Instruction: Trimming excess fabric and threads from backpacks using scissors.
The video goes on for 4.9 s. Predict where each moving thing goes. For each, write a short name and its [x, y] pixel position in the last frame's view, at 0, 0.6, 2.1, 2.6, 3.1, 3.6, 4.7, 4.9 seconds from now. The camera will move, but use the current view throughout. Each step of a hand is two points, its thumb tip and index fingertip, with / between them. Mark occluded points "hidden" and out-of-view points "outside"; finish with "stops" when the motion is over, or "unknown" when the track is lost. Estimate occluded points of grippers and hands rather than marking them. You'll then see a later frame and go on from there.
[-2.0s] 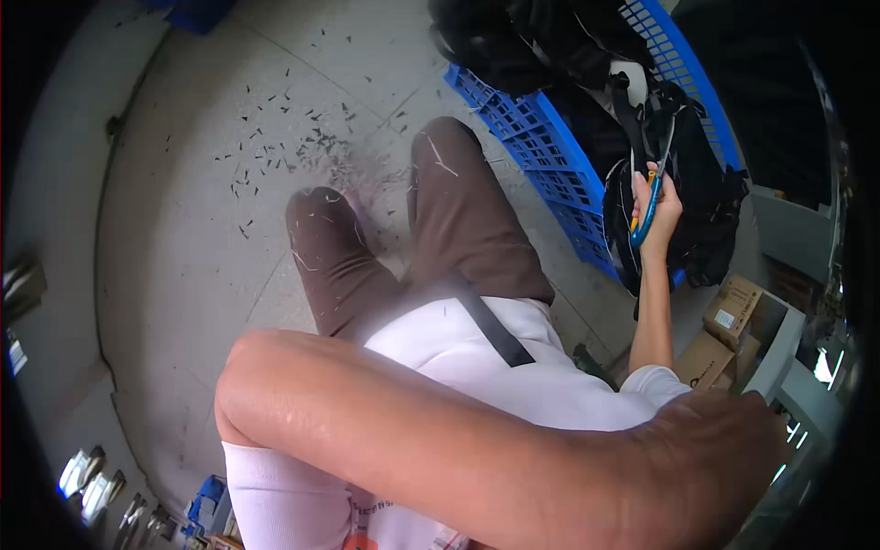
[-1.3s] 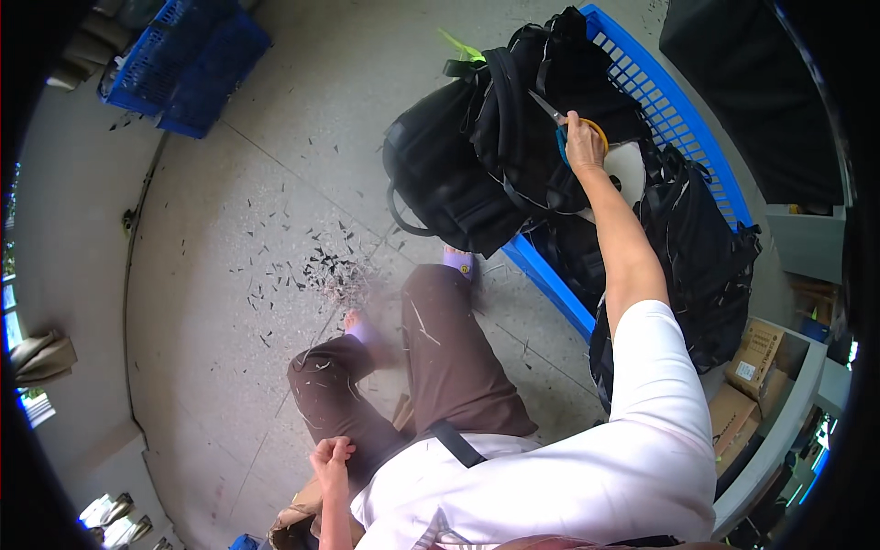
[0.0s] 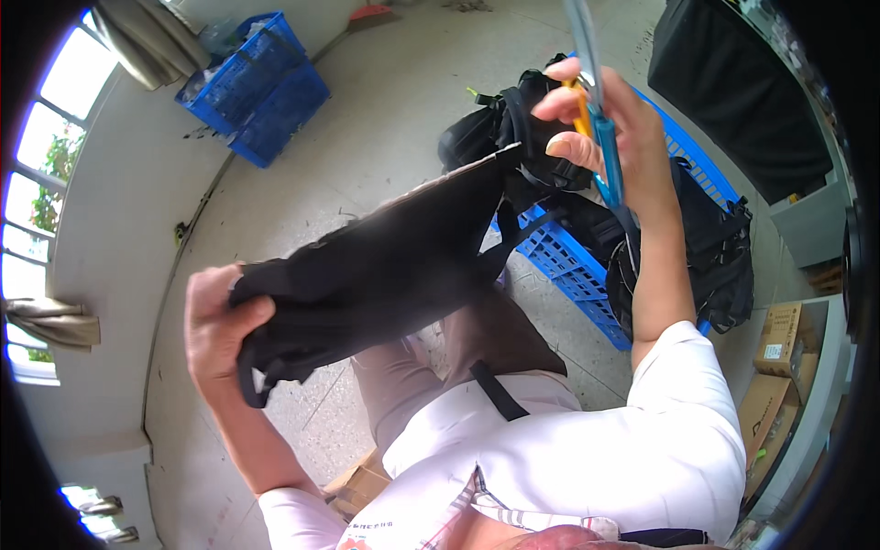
scissors with blue and yellow handles: [594, 103] [472, 292] [497, 307] [462, 273] [453, 283] [434, 289] [393, 304] [389, 305]
black backpack panel with straps: [378, 275] [357, 354] [354, 355] [353, 342] [351, 343] [350, 345] [352, 357] [352, 357]
left hand: [269, 314]/[244, 271] [200, 322]/[201, 313] [188, 356]/[186, 342] [200, 337]/[198, 321] [196, 343]/[192, 328] [201, 345]/[201, 332] [212, 360]/[210, 348] [214, 359]/[213, 348]
right hand: [542, 147]/[553, 72] [461, 332]/[454, 290] [499, 359]/[494, 302] [466, 334]/[460, 261] [462, 333]/[459, 272] [443, 339]/[438, 281] [403, 350]/[402, 291] [398, 352]/[400, 295]

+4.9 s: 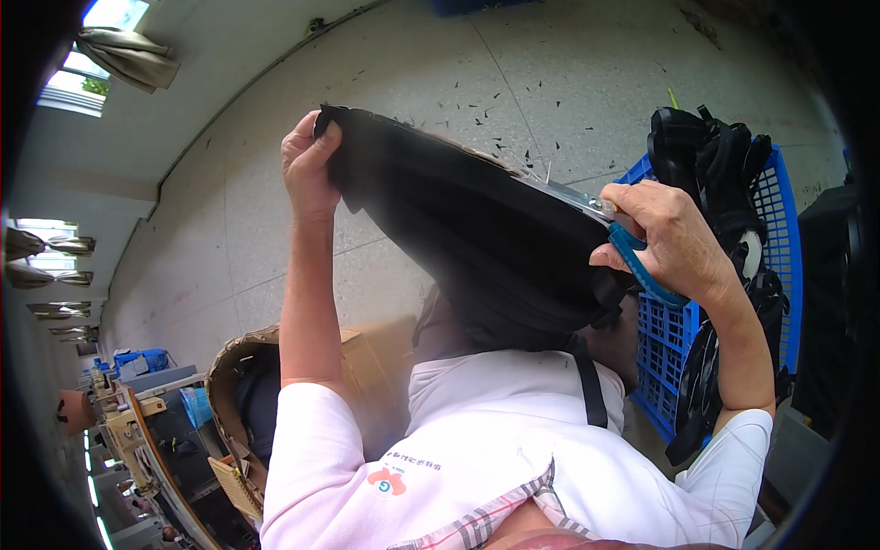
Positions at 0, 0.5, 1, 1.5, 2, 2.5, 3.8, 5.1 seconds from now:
scissors with blue and yellow handles: [605, 213] [606, 210] [602, 217] [588, 199] [579, 197] [570, 193] [530, 177] [518, 134]
black backpack panel with straps: [474, 231] [472, 232] [462, 235] [468, 234] [463, 233] [460, 232] [457, 239] [447, 232]
left hand: [333, 127]/[340, 115] [328, 134]/[337, 122] [320, 148]/[329, 137] [329, 149]/[338, 130] [331, 143]/[342, 131] [339, 145]/[344, 125] [352, 142]/[365, 129] [388, 129]/[389, 119]
right hand: [588, 265]/[612, 212] [592, 277]/[614, 204] [587, 272]/[611, 215] [576, 262]/[596, 196] [566, 252]/[587, 191] [557, 240]/[581, 193] [515, 238]/[539, 170] [505, 197]/[524, 129]

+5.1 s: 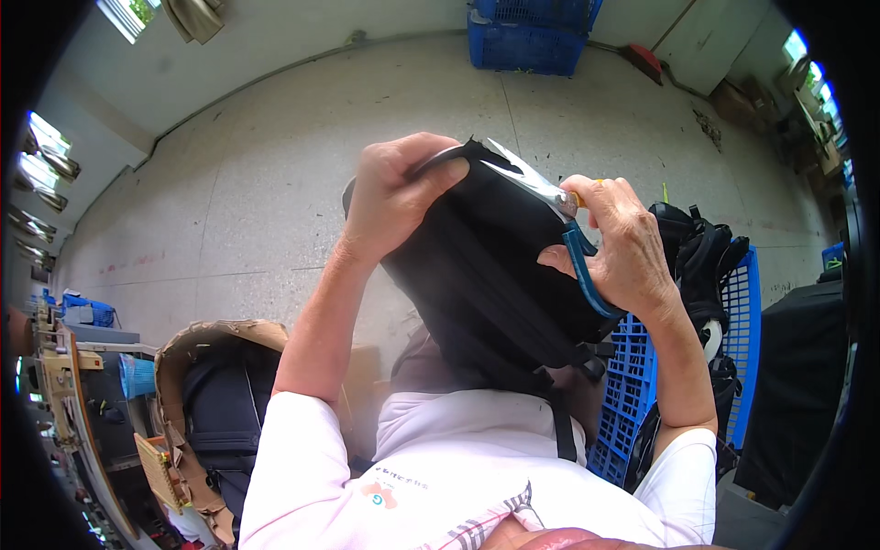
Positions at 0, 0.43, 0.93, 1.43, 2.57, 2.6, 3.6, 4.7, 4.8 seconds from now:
scissors with blue and yellow handles: [565, 205] [565, 213] [558, 213] [570, 211] [608, 223] [606, 222] [596, 206] [594, 237] [599, 235]
black backpack panel with straps: [488, 272] [481, 275] [481, 277] [485, 281] [511, 290] [510, 290] [505, 279] [513, 279] [513, 277]
left hand: [464, 167]/[464, 158] [468, 169]/[471, 158] [482, 172]/[485, 169] [504, 186]/[510, 173] [549, 196]/[552, 190] [550, 196]/[552, 191] [525, 152]/[520, 160] [496, 149]/[500, 150] [498, 150]/[501, 154]
right hand: [541, 253]/[570, 202] [540, 251]/[566, 205] [535, 251]/[564, 209] [549, 251]/[577, 206] [588, 259]/[615, 223] [589, 259]/[616, 222] [560, 234]/[571, 206] [571, 274]/[595, 231] [573, 270]/[595, 226]

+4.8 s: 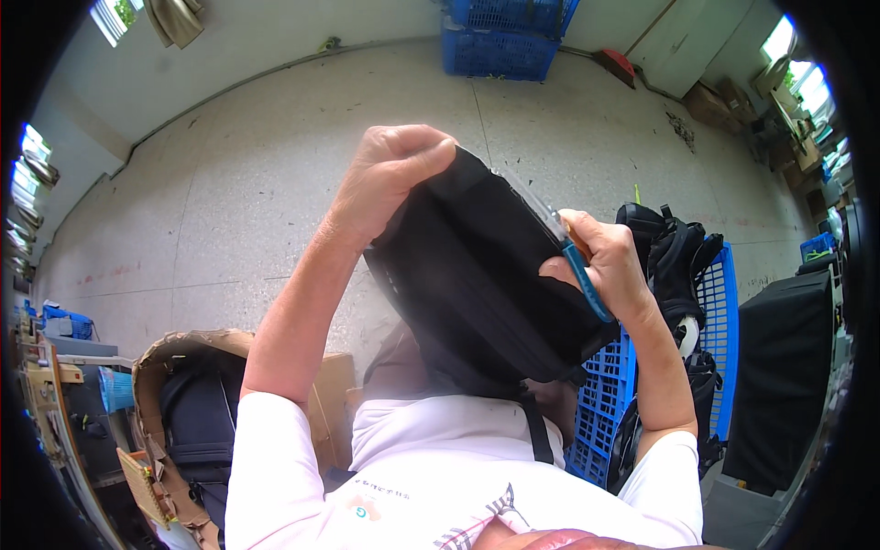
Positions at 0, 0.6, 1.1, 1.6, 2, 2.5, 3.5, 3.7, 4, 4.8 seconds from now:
scissors with blue and yellow handles: [562, 234] [685, 156] [655, 280] [604, 312] [595, 307] [593, 294] [608, 277] [585, 256] [593, 259] [617, 318]
black backpack panel with straps: [474, 278] [513, 185] [447, 234] [463, 302] [458, 304] [457, 310] [462, 309] [468, 306] [463, 302] [452, 304]
left hand: [457, 152]/[461, 156] [391, 151]/[372, 121] [390, 157]/[389, 158] [445, 241]/[431, 234] [435, 239]/[434, 235] [441, 256]/[420, 250] [438, 251]/[424, 247] [458, 248]/[448, 244] [374, 219]/[374, 196] [349, 207]/[355, 189]
right hand: [537, 270]/[559, 225] [636, 174]/[640, 131] [626, 296]/[630, 257] [572, 354]/[606, 301] [573, 341]/[604, 307] [574, 331]/[601, 286] [588, 317]/[601, 277] [555, 288]/[558, 250] [569, 300]/[561, 269] [596, 375]/[613, 307]

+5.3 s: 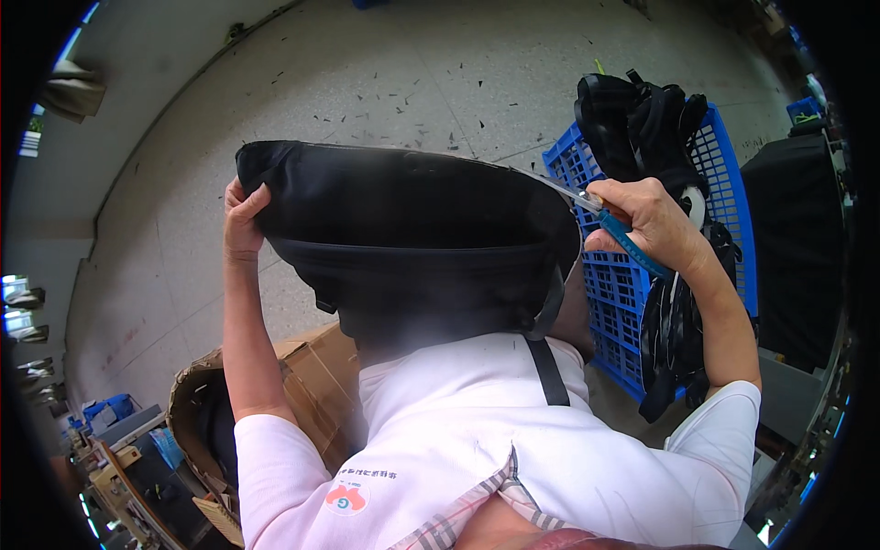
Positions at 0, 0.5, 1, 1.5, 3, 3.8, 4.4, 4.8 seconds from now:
scissors with blue and yellow handles: [590, 203] [506, 169] [515, 247] [559, 176] [521, 171] [500, 166] [488, 171] [488, 158]
left hand: [265, 188]/[269, 168] [272, 186]/[271, 160] [268, 192]/[267, 168] [255, 191]/[258, 164] [270, 193]/[278, 168] [266, 210]/[267, 179] [277, 209]/[278, 180] [286, 209]/[282, 178]
right hand: [584, 256]/[595, 209] [521, 180]/[488, 128] [524, 235]/[499, 206] [557, 243]/[566, 163] [520, 218]/[526, 159] [504, 221]/[505, 153] [489, 221]/[494, 160] [481, 207]/[491, 149]

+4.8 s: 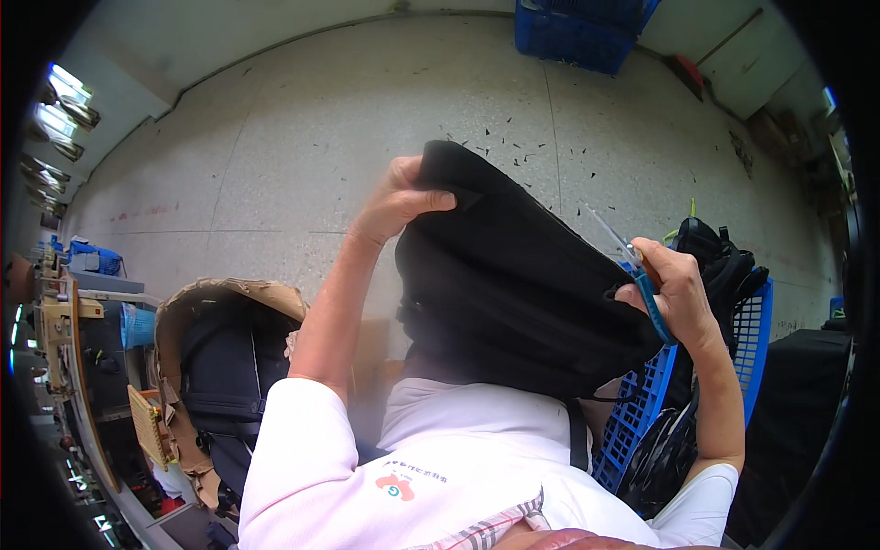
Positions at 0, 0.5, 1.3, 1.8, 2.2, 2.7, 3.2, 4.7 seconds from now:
scissors with blue and yellow handles: [633, 261] [572, 226] [686, 193] [702, 346] [680, 365] [683, 347] [736, 268] [695, 331]
black backpack panel with straps: [509, 286] [522, 293] [191, 313] [242, 344] hidden hidden hidden hidden
black backpack panel with straps: [726, 275] [726, 275] [726, 275] [726, 275] [726, 275] [782, 301] [646, 155] [487, 302]
left hand: [454, 205]/[462, 177] [488, 243]/[496, 209] [68, 385]/[73, 364] [236, 231]/[222, 212] [437, 258]/[463, 227] [418, 278]/[435, 247] [578, 125]/[588, 92] [490, 229]/[483, 219]
right hand: [613, 295]/[633, 255] [562, 280]/[561, 233] [659, 210]/[660, 168] [686, 353]/[698, 349] [690, 352]/[685, 362] [696, 341]/[693, 348] [730, 290]/[723, 267] [668, 388]/[693, 321]

